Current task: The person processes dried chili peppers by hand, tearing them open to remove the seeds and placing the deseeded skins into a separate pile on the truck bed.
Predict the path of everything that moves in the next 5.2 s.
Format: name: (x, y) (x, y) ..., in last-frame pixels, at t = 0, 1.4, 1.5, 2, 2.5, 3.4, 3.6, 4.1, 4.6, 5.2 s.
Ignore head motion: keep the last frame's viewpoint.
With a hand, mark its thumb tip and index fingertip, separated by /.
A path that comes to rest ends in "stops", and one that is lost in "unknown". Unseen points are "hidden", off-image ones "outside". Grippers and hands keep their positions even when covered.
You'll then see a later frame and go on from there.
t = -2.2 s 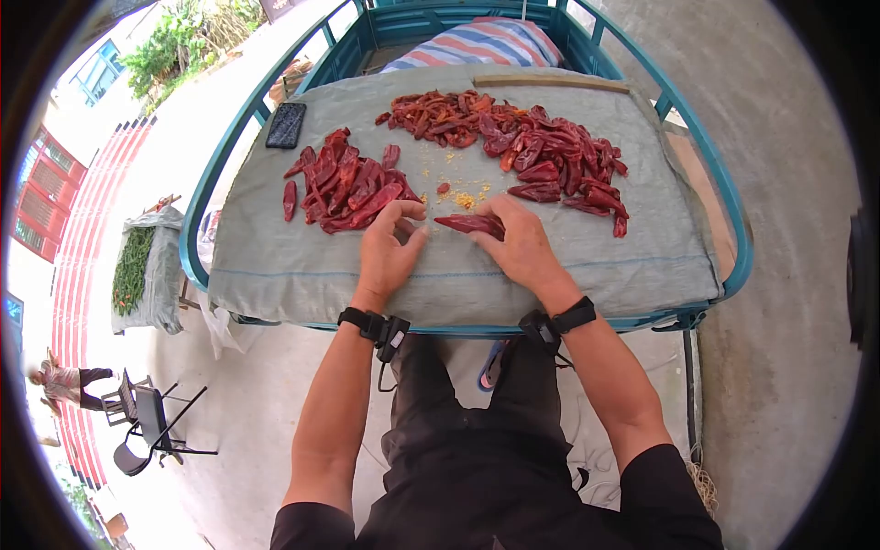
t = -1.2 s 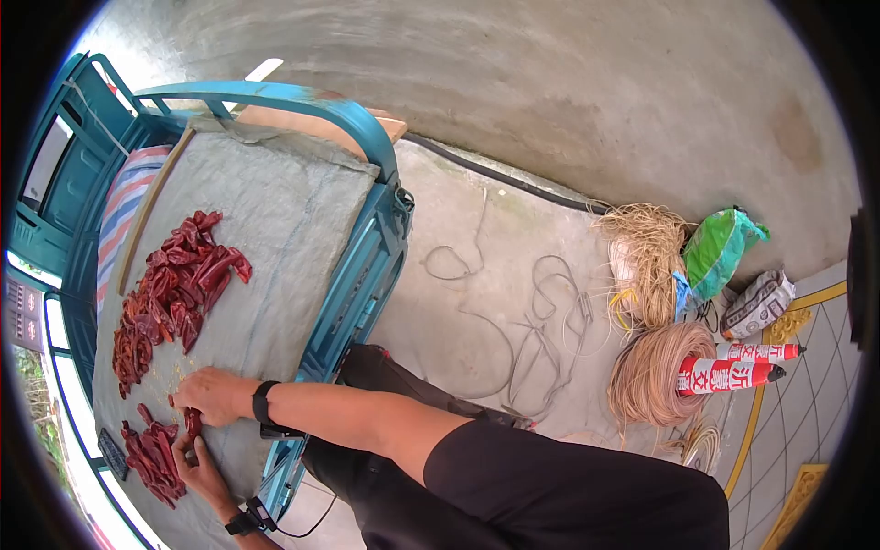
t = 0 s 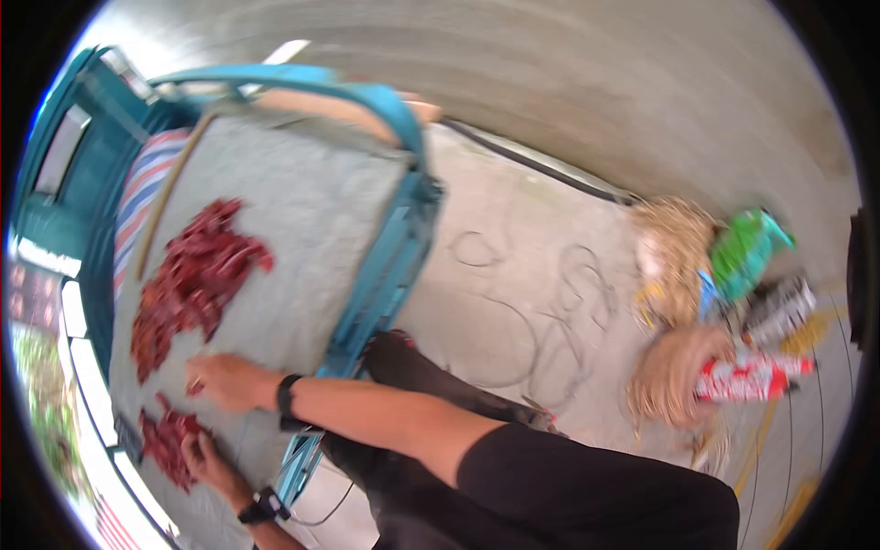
tapered red dried chili: (195, 388) (207, 383) (206, 383) (207, 382) (206, 383) (209, 383) (190, 407) (188, 445) (188, 445) hidden
left hand: (200, 434)/(200, 433) (174, 449)/(154, 450) (182, 445)/(153, 445) (163, 433)/(143, 433) (172, 450)/(150, 431) (212, 412)/(205, 411) (195, 431)/(190, 433) (212, 436)/(204, 433) stops
right hand: (206, 388)/(201, 385) (206, 391)/(197, 380) (205, 390)/(197, 380) (206, 391)/(198, 381) (204, 391)/(197, 380) (205, 394)/(193, 380) (204, 388)/(194, 374) (205, 387)/(200, 379) (207, 385)/(196, 377) (215, 320)/(194, 318)

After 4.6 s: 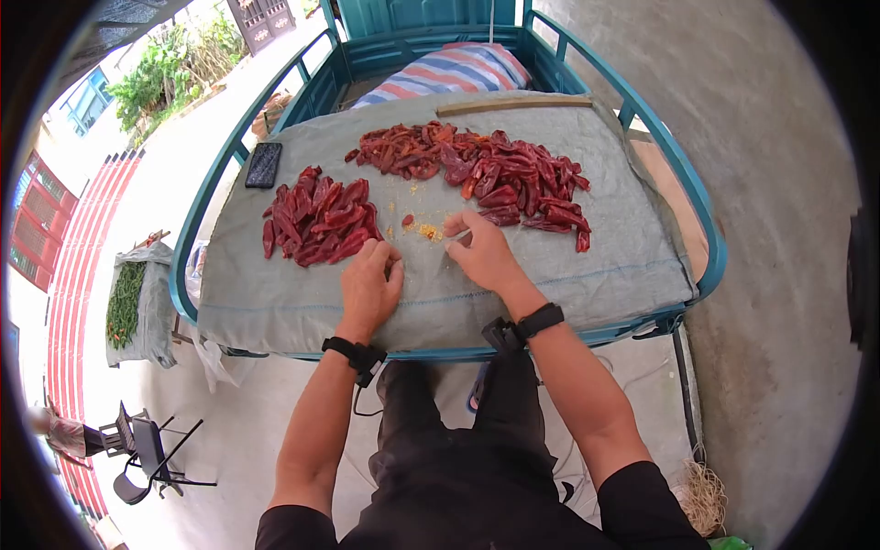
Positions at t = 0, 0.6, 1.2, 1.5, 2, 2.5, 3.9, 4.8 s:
small bunch of dried red chilies: hidden (492, 215) (482, 229) (478, 227) (428, 242) (423, 245) (418, 228) (425, 226)
left hand: (398, 265)/(395, 261) (395, 264)/(392, 260) (393, 264)/(391, 260) (395, 265)/(392, 259) (411, 266)/(398, 231) (411, 266)/(407, 251) (421, 242)/(421, 227) (417, 250)/(424, 240)
right hand: (452, 244)/(450, 229) (509, 223)/(500, 201) (496, 238)/(490, 216) (489, 235)/(484, 216) (432, 252)/(422, 238) (429, 254)/(426, 230) (433, 240)/(438, 240) (433, 241)/(429, 233)

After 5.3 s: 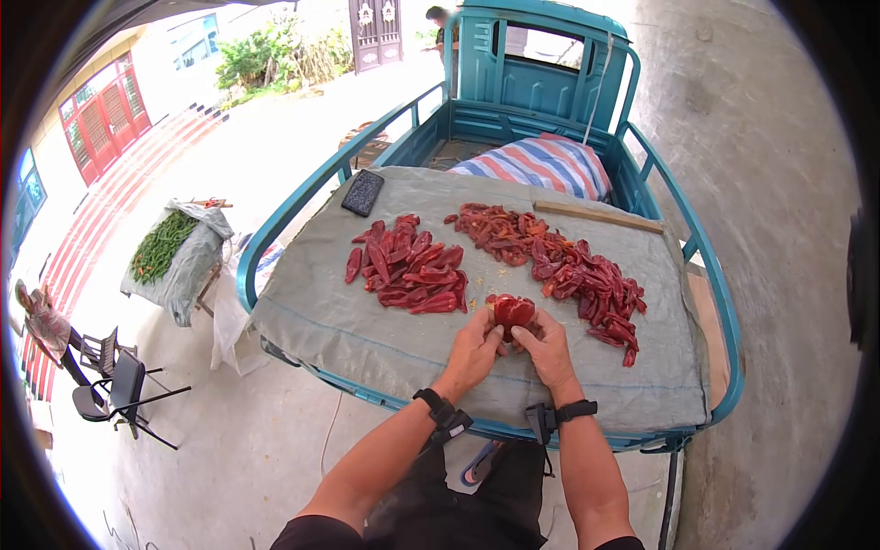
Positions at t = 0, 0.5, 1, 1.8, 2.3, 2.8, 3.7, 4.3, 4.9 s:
left hand: (500, 326)/(505, 318) (499, 328)/(505, 320) (500, 327)/(506, 319) (500, 328)/(503, 323) (503, 330)/(506, 326) (514, 337)/(510, 323) stops

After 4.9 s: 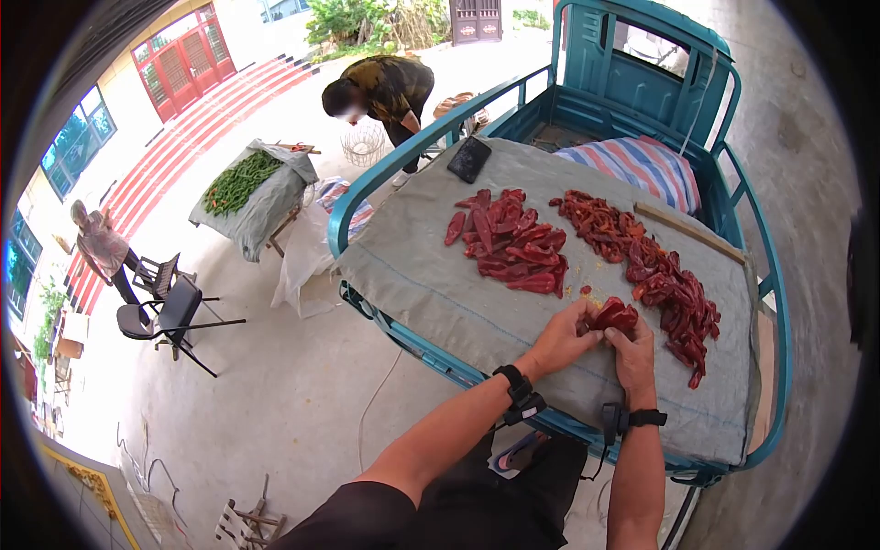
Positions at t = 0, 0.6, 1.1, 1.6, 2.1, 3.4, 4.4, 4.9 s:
small bunch of dried red chilies: (613, 318) (613, 318) (613, 314) (562, 252) (522, 228) (533, 237) hidden hidden
left hand: (600, 335)/(598, 321) (600, 333)/(597, 322) (599, 323)/(594, 315) (550, 263)/(539, 258) (516, 240)/(507, 235) (573, 313)/(582, 301) (581, 325)/(588, 316) (580, 323)/(584, 316)

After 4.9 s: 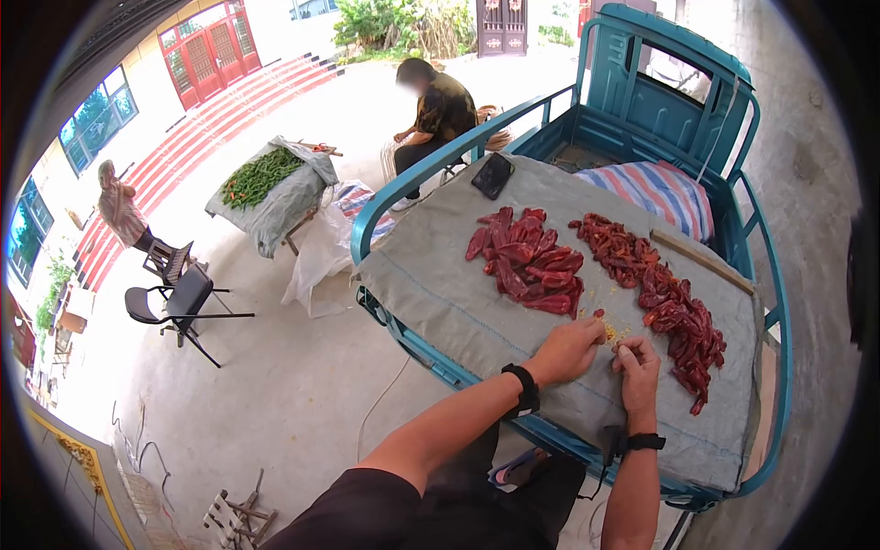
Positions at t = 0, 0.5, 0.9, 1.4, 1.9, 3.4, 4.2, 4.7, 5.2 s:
glossy red dried chili: hidden hidden hidden hidden (722, 403) (722, 403) (722, 403) (686, 404) (671, 354)
plump dark red dried chili: hidden hidden hidden hidden hidden (662, 353) (634, 364) stops
right hand: (623, 348)/(620, 346) (623, 349)/(620, 346) (622, 348)/(620, 346) (608, 348)/(608, 342) (712, 373)/(724, 366) (640, 359)/(660, 338) (691, 384)/(700, 380) (666, 404)/(683, 401) (645, 353)/(659, 341)

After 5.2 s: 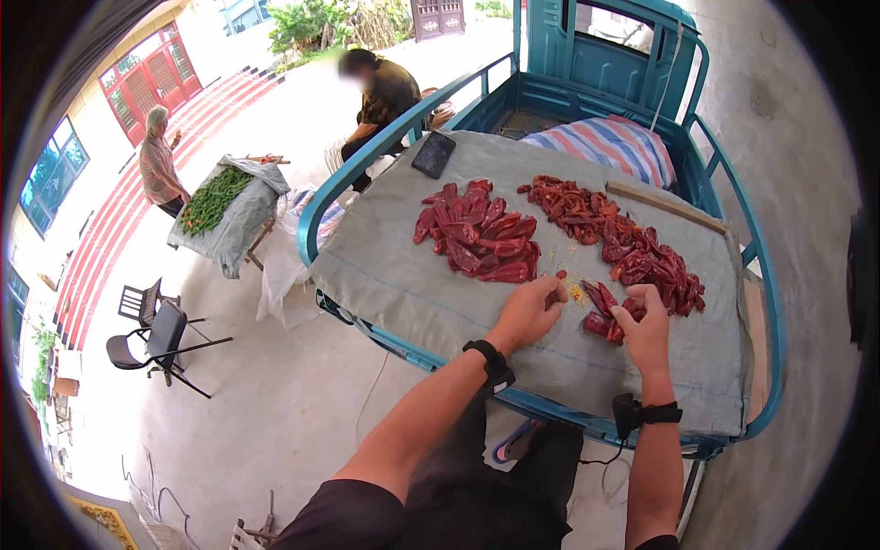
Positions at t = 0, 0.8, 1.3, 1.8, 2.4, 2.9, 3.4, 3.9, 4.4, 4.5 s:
glossy red dried chili: (628, 311) (543, 284) (537, 281) (525, 276) (541, 278) (545, 285) (563, 281) (500, 217) hidden hidden
left hand: (558, 305)/(559, 297) (566, 295)/(562, 280) (558, 291)/(554, 277) (556, 283)/(547, 277) (559, 285)/(549, 279) (560, 291)/(550, 284) (563, 287)/(555, 276) (488, 218)/(478, 201) (577, 288)/(580, 275) (588, 303)/(593, 288)
right hand: (616, 309)/(629, 295) (574, 269)/(578, 270) (570, 290)/(571, 264) (593, 300)/(606, 272) (599, 324)/(607, 307) (596, 325)/(608, 302) (595, 329)/(607, 312) (596, 327)/(612, 310) (611, 322)/(624, 307) (619, 321)/(629, 307)

